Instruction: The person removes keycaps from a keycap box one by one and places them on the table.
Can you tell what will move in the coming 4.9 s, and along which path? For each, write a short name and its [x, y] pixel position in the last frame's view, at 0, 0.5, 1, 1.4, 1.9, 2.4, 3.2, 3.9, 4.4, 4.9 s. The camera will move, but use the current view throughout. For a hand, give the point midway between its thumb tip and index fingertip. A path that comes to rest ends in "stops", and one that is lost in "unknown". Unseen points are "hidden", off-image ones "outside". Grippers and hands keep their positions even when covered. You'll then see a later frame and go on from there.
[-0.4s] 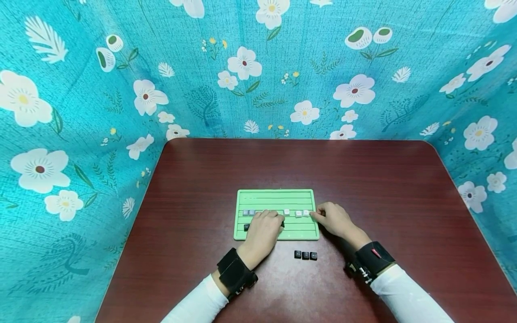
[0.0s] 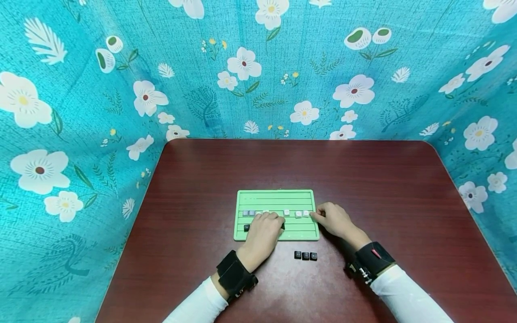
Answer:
black keycap: [283, 226] [284, 228] [285, 229] [286, 231] [288, 235] [289, 240] [291, 247] [291, 252] stops
left hand: [277, 228] [279, 229] [279, 229] [280, 231] [282, 236] [283, 241] [285, 248] [284, 252] stops

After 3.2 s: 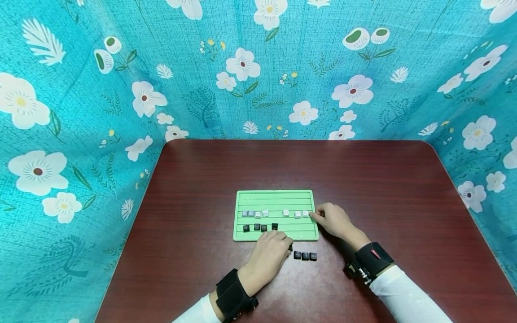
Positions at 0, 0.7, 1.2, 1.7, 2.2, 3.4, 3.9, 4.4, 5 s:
left hand: [284, 249] [284, 252] [283, 253] [284, 254] [286, 252] [285, 238] [283, 233] [279, 227] [275, 225]

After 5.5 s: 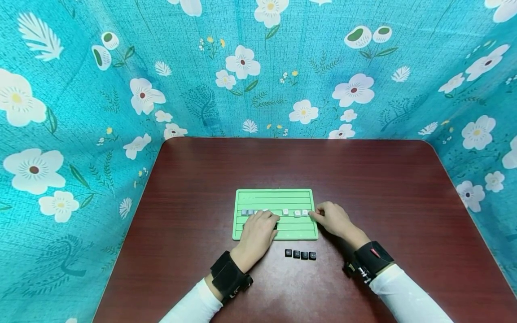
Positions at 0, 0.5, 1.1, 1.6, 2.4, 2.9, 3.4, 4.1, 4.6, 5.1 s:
black keycap: [275, 226] [276, 226] [276, 227] [276, 226] [274, 225] [276, 227] [276, 231] [278, 237] [281, 241] [282, 246]
left hand: [272, 225] [271, 226] [271, 228] [271, 225] [269, 226] [269, 229] [270, 231] [273, 238] [275, 243] [277, 247]

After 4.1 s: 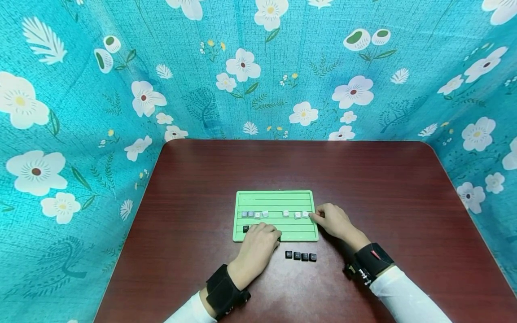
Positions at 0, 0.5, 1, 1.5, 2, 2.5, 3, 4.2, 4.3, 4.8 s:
black keycap: [279, 239] [281, 243] [282, 247] [282, 251] stops
left hand: [273, 240] [275, 244] [277, 248] [276, 251] [275, 254] [275, 254] [275, 255] [275, 238] [274, 237] [268, 231]

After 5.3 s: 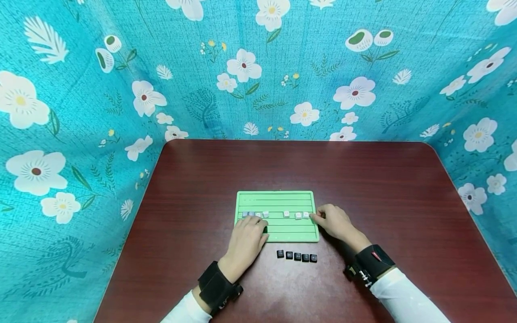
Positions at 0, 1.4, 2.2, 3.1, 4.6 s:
black keycap: [265, 230] [265, 228] [266, 228] [269, 237] [272, 252]
left hand: [261, 229] [259, 229] [261, 227] [264, 236] [267, 252]

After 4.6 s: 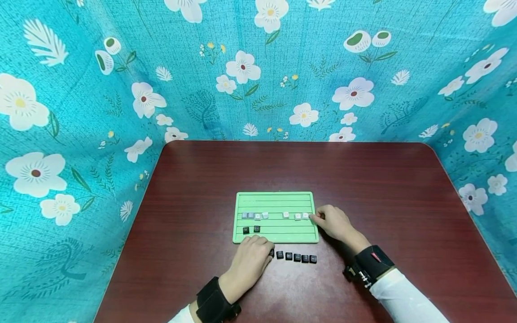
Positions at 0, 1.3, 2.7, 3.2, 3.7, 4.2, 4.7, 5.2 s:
left hand: [266, 253] [266, 256] [261, 238] [258, 232] [255, 228] stops

